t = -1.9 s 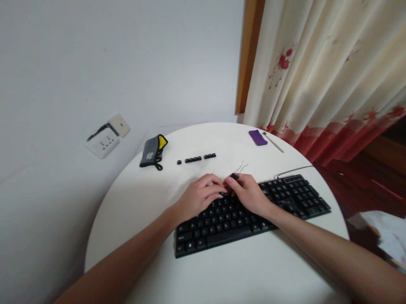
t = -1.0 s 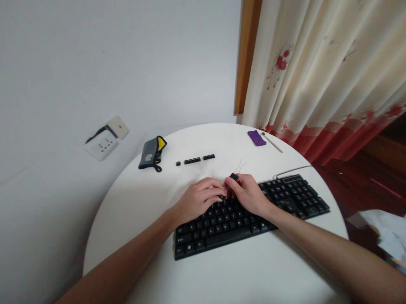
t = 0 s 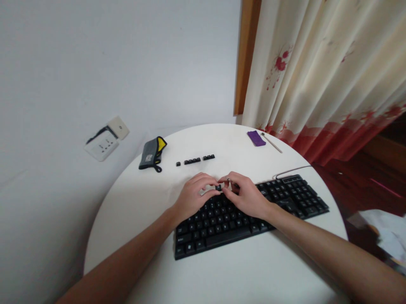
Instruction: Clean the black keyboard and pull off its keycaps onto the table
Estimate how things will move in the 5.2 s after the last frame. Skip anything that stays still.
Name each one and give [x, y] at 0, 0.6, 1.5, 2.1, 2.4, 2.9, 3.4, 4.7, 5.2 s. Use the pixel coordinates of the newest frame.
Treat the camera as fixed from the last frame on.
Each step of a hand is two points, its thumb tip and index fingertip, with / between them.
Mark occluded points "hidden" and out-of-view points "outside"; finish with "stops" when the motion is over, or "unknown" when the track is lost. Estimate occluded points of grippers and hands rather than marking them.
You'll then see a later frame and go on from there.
black keyboard: [250, 215] [250, 215] [250, 215] [250, 215] [250, 215] [250, 215] [250, 215] [232, 217] [234, 219]
wire keycap puller: [231, 182] [231, 184] [256, 161] [227, 152] [223, 151] [223, 151] [223, 151] [243, 168] [233, 177]
black keycap: [219, 187] [220, 186] [240, 161] [221, 157] [216, 156] stops
left hand: [220, 191]/[219, 187] [220, 190]/[219, 185] [213, 184]/[218, 188] [215, 187]/[218, 194] [215, 187]/[218, 195] [214, 187]/[218, 195] [215, 187]/[218, 196] [213, 253]/[223, 196] [223, 199]/[228, 189]
right hand: [225, 189]/[220, 186] [224, 191]/[221, 187] [239, 164]/[240, 161] [223, 159]/[221, 157] [219, 158]/[218, 156] [219, 159]/[217, 156] [219, 158]/[218, 154] [243, 161]/[241, 165] [230, 178]/[231, 182]

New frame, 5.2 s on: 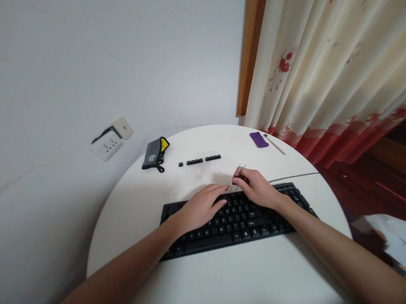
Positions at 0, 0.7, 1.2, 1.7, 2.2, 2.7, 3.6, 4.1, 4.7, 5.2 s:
wire keycap puller: [237, 178] [235, 178] [238, 174] [238, 175] [237, 176] [237, 176] [240, 182] [240, 184] [239, 186] [243, 155]
black keycap: hidden [234, 194] [228, 192] [226, 191] [227, 194] [227, 196] [222, 185] [223, 184] [224, 185] [234, 159]
left hand: [226, 201]/[231, 190] [228, 205]/[234, 193] [228, 200]/[230, 191] [225, 195]/[227, 189] [224, 195]/[231, 191] [225, 196]/[231, 194] [223, 189]/[221, 183] [222, 187]/[223, 183] [222, 188]/[224, 183] [220, 187]/[225, 189]
right hand: [234, 179]/[234, 184] [229, 182]/[233, 190] [232, 177]/[232, 186] [231, 177]/[229, 187] [230, 178]/[229, 188] [230, 178]/[230, 189] [226, 188]/[223, 187] [227, 187]/[224, 185] [226, 188]/[224, 186] [236, 162]/[236, 159]

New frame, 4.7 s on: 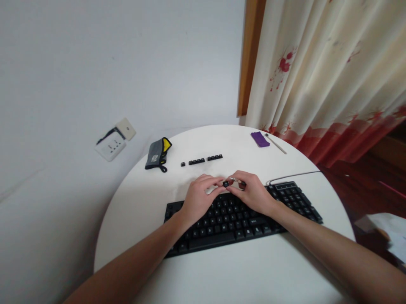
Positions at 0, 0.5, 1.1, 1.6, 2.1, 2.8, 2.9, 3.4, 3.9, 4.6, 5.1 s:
wire keycap puller: [241, 184] [245, 154] [233, 151] [233, 151] [233, 151] [234, 150] [241, 145] [251, 167] [246, 178] [242, 181] [243, 175]
black keycap: [226, 183] [235, 158] [227, 155] stops
left hand: [224, 186]/[226, 181] [222, 185]/[227, 188] [223, 187]/[227, 190] stops
right hand: [228, 187]/[226, 185] [237, 161]/[238, 158] [229, 158]/[229, 155] [229, 158]/[229, 155] [229, 158]/[229, 155] [231, 156]/[231, 151] [235, 150]/[234, 148] [248, 159]/[241, 163] [241, 183]/[244, 187] [238, 185]/[243, 190] [239, 177]/[241, 188]

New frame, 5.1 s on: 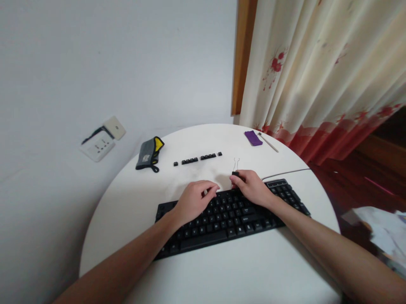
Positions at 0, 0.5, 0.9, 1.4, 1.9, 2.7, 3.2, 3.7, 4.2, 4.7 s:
wire keycap puller: [235, 174] [239, 171] [235, 177] [234, 179] [233, 178] [233, 177] [233, 178] [233, 180] [239, 175] [234, 185]
black keycap: [235, 191] [226, 187] [220, 191] [218, 188] [219, 189] [221, 193] [222, 197] [222, 197] [220, 192] [218, 189]
left hand: [217, 188]/[220, 193] [221, 192]/[222, 187] [221, 196]/[222, 191] [220, 193]/[221, 189] [220, 195]/[220, 189] [221, 196]/[227, 193] [222, 199]/[227, 197] [221, 199]/[226, 196] [220, 195]/[222, 192] [222, 195]/[219, 189]
right hand: [231, 177]/[233, 187] [232, 173]/[231, 183] [227, 179]/[224, 186] [225, 180]/[223, 189] [225, 180]/[221, 187] [226, 179]/[226, 188] [226, 180]/[222, 184] [225, 184]/[219, 182] [230, 177]/[228, 185] [223, 193]/[220, 190]

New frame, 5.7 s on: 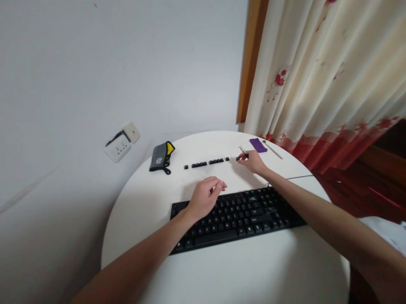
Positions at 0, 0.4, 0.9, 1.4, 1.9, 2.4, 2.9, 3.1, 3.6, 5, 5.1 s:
wire keycap puller: [246, 155] [239, 153] [238, 153] [238, 153] [238, 153] [238, 154] [238, 152] [244, 146] [255, 163] [245, 172] [248, 171]
right hand: [239, 161]/[239, 159] [235, 160]/[233, 158] [234, 161]/[232, 158] [233, 161]/[232, 158] [233, 161]/[232, 158] [233, 161]/[232, 158] [233, 160]/[232, 156] [239, 148]/[237, 149] [252, 157]/[247, 163] [241, 174]/[245, 184] [241, 172]/[244, 182]

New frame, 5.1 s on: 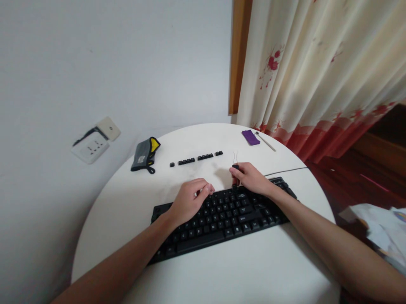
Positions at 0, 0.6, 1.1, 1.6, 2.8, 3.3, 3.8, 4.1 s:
wire keycap puller: [236, 167] [229, 175] [229, 175] [226, 178] [230, 182] [236, 149] [230, 148] [229, 149]
black keycap: [235, 186] [217, 190] [217, 192] [216, 194] [215, 186] [230, 152] [225, 152] [224, 152]
left hand: [210, 186]/[213, 194] [215, 194]/[217, 188] [216, 195]/[222, 189] [218, 198]/[222, 194] [211, 188]/[213, 185] [197, 184]/[213, 190] [196, 185]/[214, 193] [197, 184]/[214, 194]
right hand: [229, 170]/[232, 180] [220, 177]/[220, 186] [219, 176]/[220, 186] [217, 180]/[219, 190] [217, 187]/[217, 188] [232, 154]/[231, 154] [227, 153]/[226, 152] [226, 153]/[226, 152]

